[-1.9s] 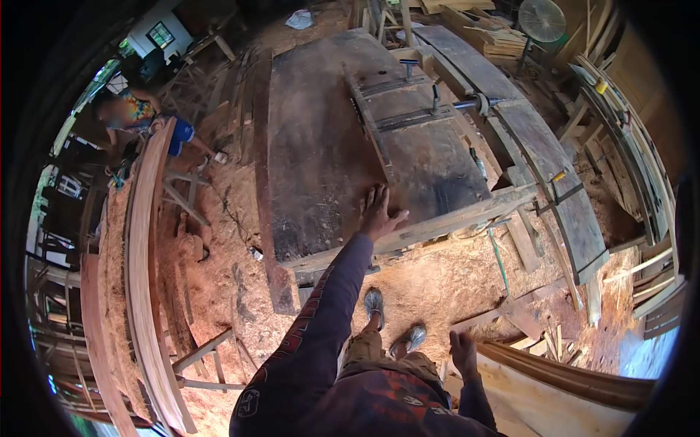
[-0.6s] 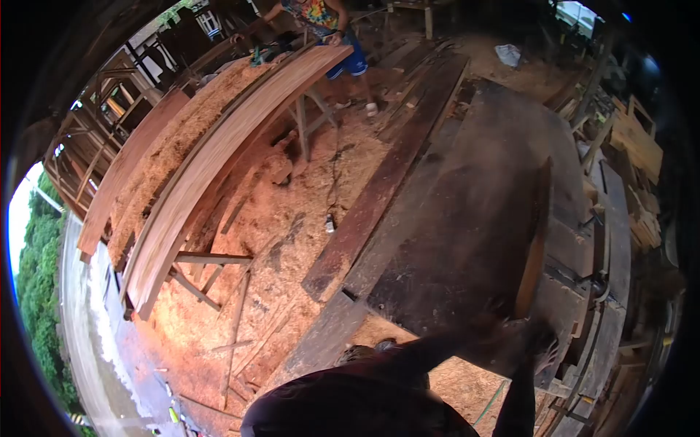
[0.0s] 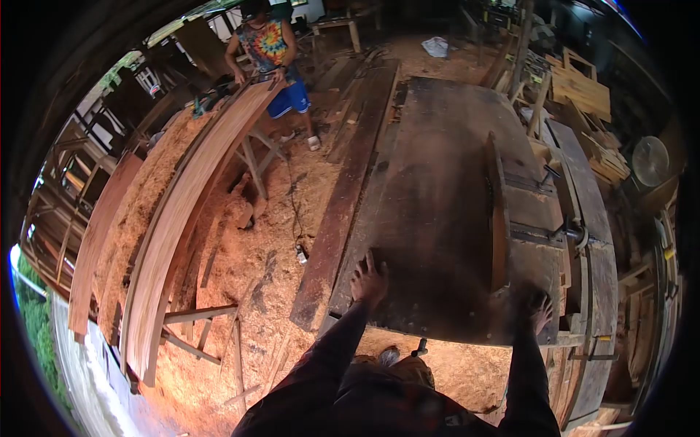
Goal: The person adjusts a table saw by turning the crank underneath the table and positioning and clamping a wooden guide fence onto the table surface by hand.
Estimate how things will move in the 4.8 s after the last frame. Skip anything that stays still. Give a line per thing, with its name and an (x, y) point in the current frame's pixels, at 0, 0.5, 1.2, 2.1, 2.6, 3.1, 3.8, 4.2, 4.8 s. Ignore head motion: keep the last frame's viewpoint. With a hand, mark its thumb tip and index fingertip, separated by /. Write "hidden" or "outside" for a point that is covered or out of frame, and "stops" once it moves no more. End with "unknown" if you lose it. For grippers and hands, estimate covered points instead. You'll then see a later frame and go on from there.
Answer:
left hand: (385, 265)/(368, 251) (373, 252)/(362, 260) stops

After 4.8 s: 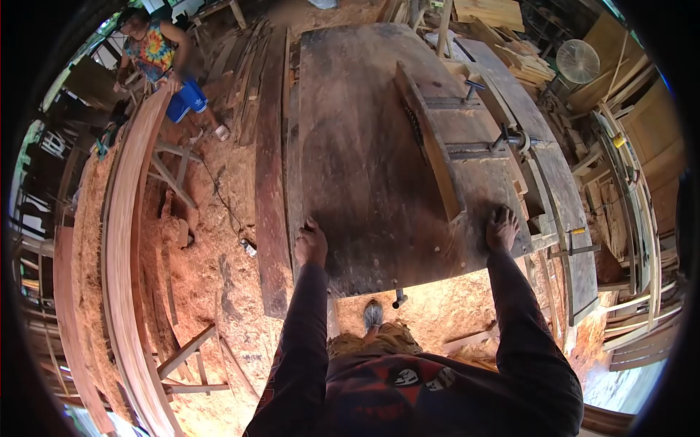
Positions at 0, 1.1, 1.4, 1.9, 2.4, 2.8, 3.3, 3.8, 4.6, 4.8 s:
left hand: (311, 220)/(306, 234) (310, 221)/(307, 234) (312, 228)/(302, 219) (300, 228)/(295, 216) (305, 231)/(299, 218) (308, 232)/(304, 219) (304, 235)/(299, 224) (304, 230)/(297, 228) (330, 257)/(312, 259) (332, 254)/(313, 257)
right hand: (494, 213)/(503, 207) (494, 213)/(503, 208) (494, 220)/(505, 212) (496, 225)/(508, 219) (500, 224)/(505, 219) (487, 202)/(480, 191) (464, 213)/(459, 208) (480, 322)/(484, 320) (490, 263)/(489, 264) (489, 260)/(488, 261)

